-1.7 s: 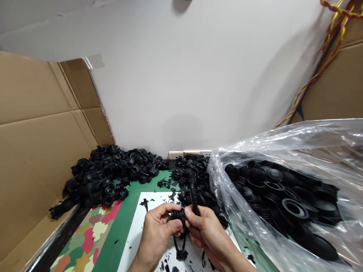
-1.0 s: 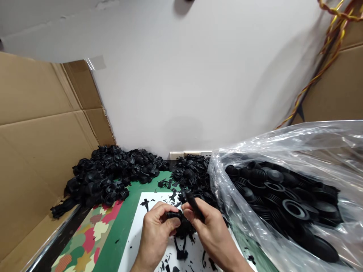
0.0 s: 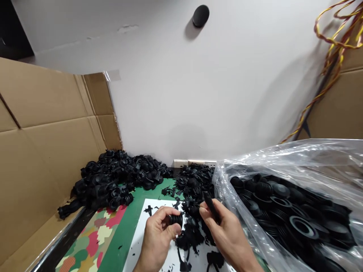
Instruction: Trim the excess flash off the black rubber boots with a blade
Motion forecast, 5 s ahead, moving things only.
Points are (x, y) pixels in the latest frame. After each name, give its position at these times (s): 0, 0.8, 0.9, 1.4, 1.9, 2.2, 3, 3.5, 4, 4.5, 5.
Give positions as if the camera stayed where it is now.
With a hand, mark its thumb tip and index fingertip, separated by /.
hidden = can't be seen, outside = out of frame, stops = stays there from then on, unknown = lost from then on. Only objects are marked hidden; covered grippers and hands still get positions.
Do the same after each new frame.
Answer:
black-handled trimming blade: (211, 206) (199, 212) (199, 212) (213, 198) (218, 215) (217, 215) (232, 208) (224, 206) (198, 209) stops
black ribbed rubber boot: (176, 220) (181, 221) (181, 221) (179, 223) (179, 223) (179, 224) (187, 227) (185, 224) (181, 223) stops
left hand: (181, 227)/(181, 216) (184, 219)/(180, 211) (184, 221)/(181, 212) (184, 225)/(183, 219) (185, 225)/(183, 217) (186, 228)/(184, 219) (193, 230)/(187, 222) (191, 230)/(186, 217) (188, 232)/(183, 216) (185, 225)/(181, 213) (185, 230)/(181, 214)
right hand: (200, 207)/(203, 216) (187, 214)/(187, 227) (187, 214)/(188, 228) (203, 206)/(196, 205) (196, 218)/(196, 215) (195, 219)/(195, 217) (210, 204)/(210, 205) (208, 207)/(206, 212) (186, 216)/(186, 226) stops

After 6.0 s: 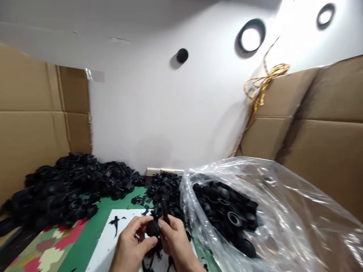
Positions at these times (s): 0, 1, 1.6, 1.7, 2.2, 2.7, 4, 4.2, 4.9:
black-handled trimming blade: (165, 212) (233, 198) (173, 210) (168, 212) (180, 215) (179, 217) (187, 218) (187, 218) (183, 221)
left hand: (156, 237)/(155, 219) (171, 212)/(174, 208) (150, 229)/(152, 218) (150, 234)/(151, 220) (154, 234)/(147, 226) (156, 238)/(152, 224) (145, 227)/(144, 226) (149, 227)/(146, 230) (154, 224)/(148, 242)
right hand: (157, 219)/(161, 231) (223, 198)/(219, 198) (168, 213)/(164, 215) (164, 219)/(159, 218) (166, 217)/(167, 226) (169, 218)/(167, 217) (171, 217)/(169, 217) (172, 217)/(172, 217) (165, 224)/(164, 227)

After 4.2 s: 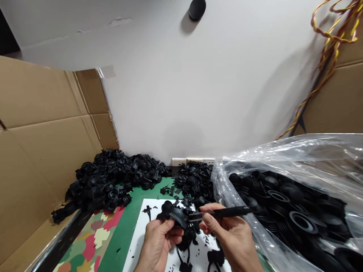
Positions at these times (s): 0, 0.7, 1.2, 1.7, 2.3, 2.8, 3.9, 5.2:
black-handled trimming blade: (222, 213) (216, 214) (209, 218) (227, 201) (215, 218) (221, 209) (216, 215) (210, 207)
black ribbed rubber boot: (177, 216) (180, 219) (183, 223) (182, 222) (184, 224) (188, 230) (183, 221) (179, 216)
left hand: (178, 217)/(175, 220) (182, 215)/(179, 232) (186, 218)/(182, 236) (181, 215)/(177, 229) (184, 216)/(179, 231) (186, 221)/(180, 235) (184, 217)/(179, 231) (179, 212)/(174, 225)
right hand: (203, 211)/(202, 209) (194, 217)/(194, 218) (195, 220)/(192, 224) (210, 200)/(209, 206) (194, 217)/(194, 220) (211, 207)/(208, 212) (195, 214)/(194, 219) (196, 214)/(194, 220)

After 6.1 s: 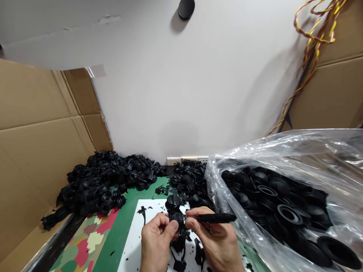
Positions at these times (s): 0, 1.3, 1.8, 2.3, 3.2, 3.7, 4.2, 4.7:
black-handled trimming blade: (212, 218) (211, 218) (220, 220) (189, 216) (180, 226) (204, 211) (186, 226) (213, 204)
black ribbed rubber boot: (178, 221) (178, 222) (182, 226) (176, 221) (176, 231) (179, 226) stops
left hand: (178, 217)/(172, 232) (176, 218)/(172, 231) (179, 220)/(175, 233) (175, 216)/(171, 230) (181, 228)/(171, 215) (178, 218)/(169, 214) (181, 227)/(174, 218) (178, 220)/(171, 215)
right hand: (189, 219)/(189, 217) (190, 219)/(190, 222) (199, 213)/(197, 217) (188, 220)/(185, 230) (191, 235)/(183, 237) (194, 212)/(195, 222) (190, 232)/(188, 238) (202, 206)/(202, 213)

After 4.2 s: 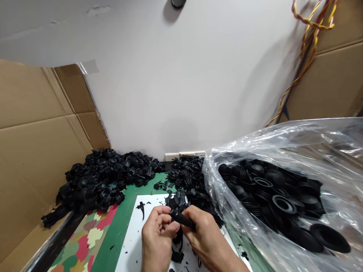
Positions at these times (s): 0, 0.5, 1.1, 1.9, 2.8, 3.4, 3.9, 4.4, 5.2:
black-handled trimming blade: (183, 219) (209, 197) (203, 206) (210, 204) (201, 219) (213, 197) (199, 217) (195, 210) (182, 221)
black ribbed rubber boot: (174, 222) (175, 222) (174, 219) (172, 212) (174, 215) (173, 217) (173, 226) (174, 220) (174, 225)
left hand: (178, 221)/(170, 212) (175, 214)/(168, 210) (173, 213)/(167, 210) (173, 214)/(168, 206) (176, 218)/(171, 210) (174, 216)/(169, 209) (169, 215)/(171, 218) (181, 223)/(176, 213) (183, 224)/(184, 220)
right hand: (186, 225)/(185, 231) (198, 200)/(198, 206) (189, 204)/(187, 207) (189, 209)/(189, 205) (181, 217)/(178, 220) (199, 198)/(196, 201) (184, 217)/(175, 209) (187, 213)/(185, 217) (187, 216)/(186, 223)

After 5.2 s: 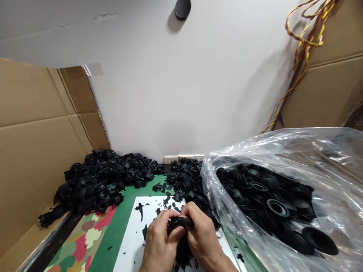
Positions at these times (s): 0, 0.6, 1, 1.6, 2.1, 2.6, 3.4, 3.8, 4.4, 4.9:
black-handled trimming blade: (181, 222) (205, 194) (202, 202) (196, 205) (177, 229) (187, 216) (188, 211) (201, 200) (184, 227) (194, 217)
black ribbed rubber boot: (174, 226) (185, 233) (174, 215) (169, 219) (167, 222) (172, 221) (177, 221) (170, 212) (168, 213) (173, 216)
left hand: (182, 226)/(184, 222) (184, 228)/(187, 224) (178, 219)/(173, 206) (168, 206)/(167, 210) (164, 204)/(164, 218) (172, 209)/(172, 214) (183, 217)/(177, 222) (171, 205)/(171, 205) (166, 206)/(168, 205) (178, 218)/(174, 206)
right hand: (186, 218)/(185, 225) (196, 194)/(201, 206) (194, 197)/(197, 209) (190, 203)/(191, 212) (174, 231)/(167, 217) (176, 219)/(172, 220) (181, 205)/(184, 217) (195, 196)/(192, 199) (177, 223)/(175, 221) (178, 214)/(178, 226)

